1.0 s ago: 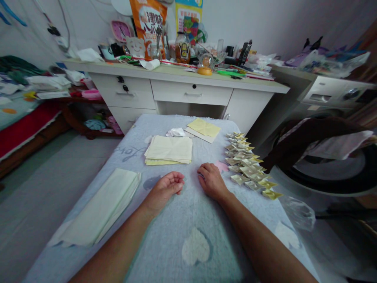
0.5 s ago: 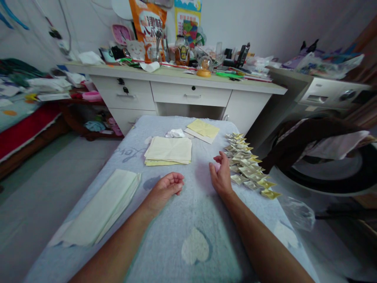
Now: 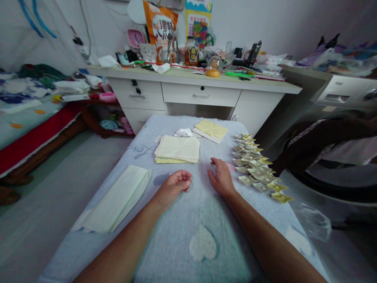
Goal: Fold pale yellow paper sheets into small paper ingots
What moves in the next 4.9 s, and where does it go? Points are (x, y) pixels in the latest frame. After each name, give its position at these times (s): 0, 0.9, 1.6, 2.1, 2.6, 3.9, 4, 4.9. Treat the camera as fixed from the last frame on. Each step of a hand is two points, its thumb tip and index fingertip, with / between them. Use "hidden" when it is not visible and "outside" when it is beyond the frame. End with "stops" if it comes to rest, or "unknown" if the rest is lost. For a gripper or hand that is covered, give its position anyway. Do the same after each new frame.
pale yellow paper sheet: (180, 148) (179, 148) (186, 173) (193, 182) (195, 188) (198, 181) stops
left hand: (191, 182)/(191, 177) (191, 183)/(190, 178) (183, 176)/(172, 163) (183, 179)/(176, 164) (179, 179)/(182, 172) (190, 188)/(190, 175) (189, 187)/(186, 168) (189, 188)/(183, 165)
right hand: (210, 171)/(210, 160) (198, 159)/(194, 160) (197, 200)/(196, 193) (210, 180)/(205, 165) (208, 189)/(199, 183) (209, 183)/(211, 188) (208, 182)/(212, 189) (206, 188)/(207, 169)

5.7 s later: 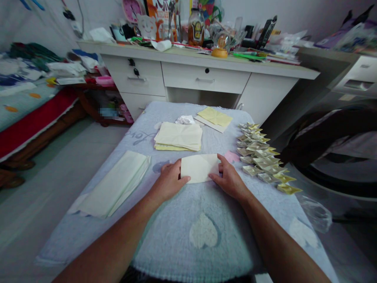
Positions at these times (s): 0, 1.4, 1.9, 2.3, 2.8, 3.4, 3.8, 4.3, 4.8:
left hand: (188, 178)/(190, 165) (188, 182)/(199, 177) (190, 174)/(183, 159) (189, 169)/(186, 159) (187, 169)/(186, 163) (193, 164)/(192, 167) (192, 164)/(192, 168) (190, 162)/(192, 165) (189, 161)/(192, 165)
right hand: (211, 175)/(214, 155) (212, 176)/(213, 158) (208, 175)/(212, 159) (208, 175)/(212, 158) (208, 175)/(212, 155) (216, 166)/(219, 172) stops

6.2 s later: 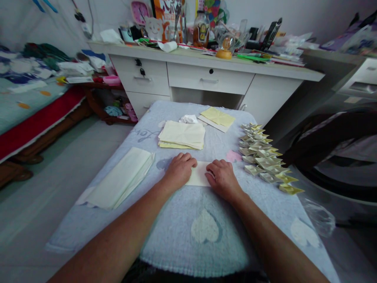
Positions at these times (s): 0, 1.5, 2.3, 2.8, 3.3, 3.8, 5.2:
pale yellow paper sheet: (200, 174) (203, 174) (203, 174) (204, 168) (205, 176) (207, 203) (206, 189)
left hand: (189, 168)/(195, 168) (183, 185)/(193, 168) (189, 185)/(190, 154) (196, 168)/(195, 163) (196, 166)/(192, 169) (203, 177)/(199, 181) (201, 171)/(196, 171)
right hand: (206, 174)/(207, 173) (218, 186)/(221, 156) (213, 171)/(215, 165) (217, 167)/(220, 164) (215, 170)/(217, 177) (207, 175)/(207, 179) (209, 168)/(213, 175)

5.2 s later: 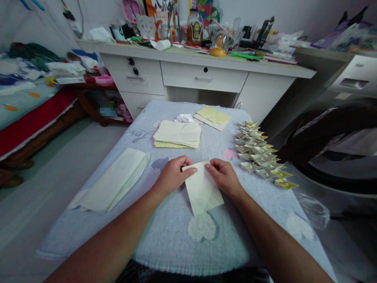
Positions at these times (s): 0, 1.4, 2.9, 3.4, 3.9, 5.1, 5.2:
pale yellow paper sheet: (203, 187) (202, 181) (206, 180) (204, 173) (205, 167) (204, 163) (204, 163)
left hand: (197, 169)/(192, 170) (198, 194)/(201, 171) (197, 177)/(193, 163) (198, 167)/(199, 162) (196, 163)/(187, 143) (193, 165)/(187, 145) (193, 165)/(189, 147)
right hand: (205, 166)/(209, 173) (201, 177)/(204, 168) (209, 169)/(212, 154) (213, 162)/(215, 163) (213, 164)/(216, 150) (212, 164)/(215, 153) (213, 164)/(219, 149)

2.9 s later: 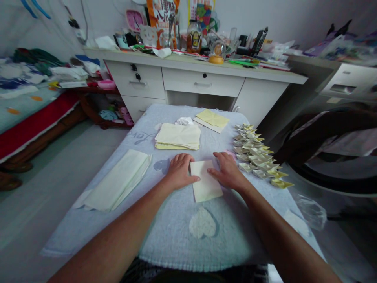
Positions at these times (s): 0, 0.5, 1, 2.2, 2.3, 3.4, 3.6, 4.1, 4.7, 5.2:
pale yellow paper sheet: (206, 181) (203, 173) (204, 168) (204, 164) (204, 163) (204, 161) (203, 161) (204, 165) (204, 168) (208, 167)
left hand: (197, 178)/(193, 164) (198, 168)/(199, 163) (196, 163)/(187, 145) (193, 165)/(187, 147) (193, 165)/(190, 148) (191, 165)/(193, 160) (190, 164)/(193, 160) (191, 163)/(192, 162) (195, 166)/(193, 169) (197, 168)/(194, 171)
right hand: (209, 170)/(211, 156) (212, 163)/(214, 164) (212, 164)/(215, 152) (212, 164)/(215, 154) (212, 164)/(218, 150) (211, 168)/(211, 159) (211, 168)/(212, 156) (213, 165)/(211, 161) (213, 165)/(213, 165) (215, 164)/(216, 165)

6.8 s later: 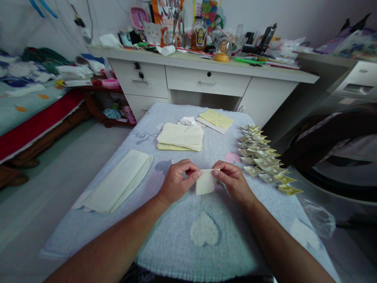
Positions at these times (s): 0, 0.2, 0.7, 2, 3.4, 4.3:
pale yellow paper sheet: (206, 182) (205, 183) (205, 176) (208, 169) (202, 169) (203, 169)
left hand: (200, 172)/(198, 178) (201, 172)/(198, 178) (198, 170)/(195, 164) (205, 174)/(207, 172) (193, 175)/(197, 176) (196, 177)/(196, 178)
right hand: (215, 172)/(214, 176) (215, 172)/(213, 177) (215, 171)/(217, 172) (206, 177)/(205, 160) (204, 192)/(204, 191) (209, 178)/(212, 183)

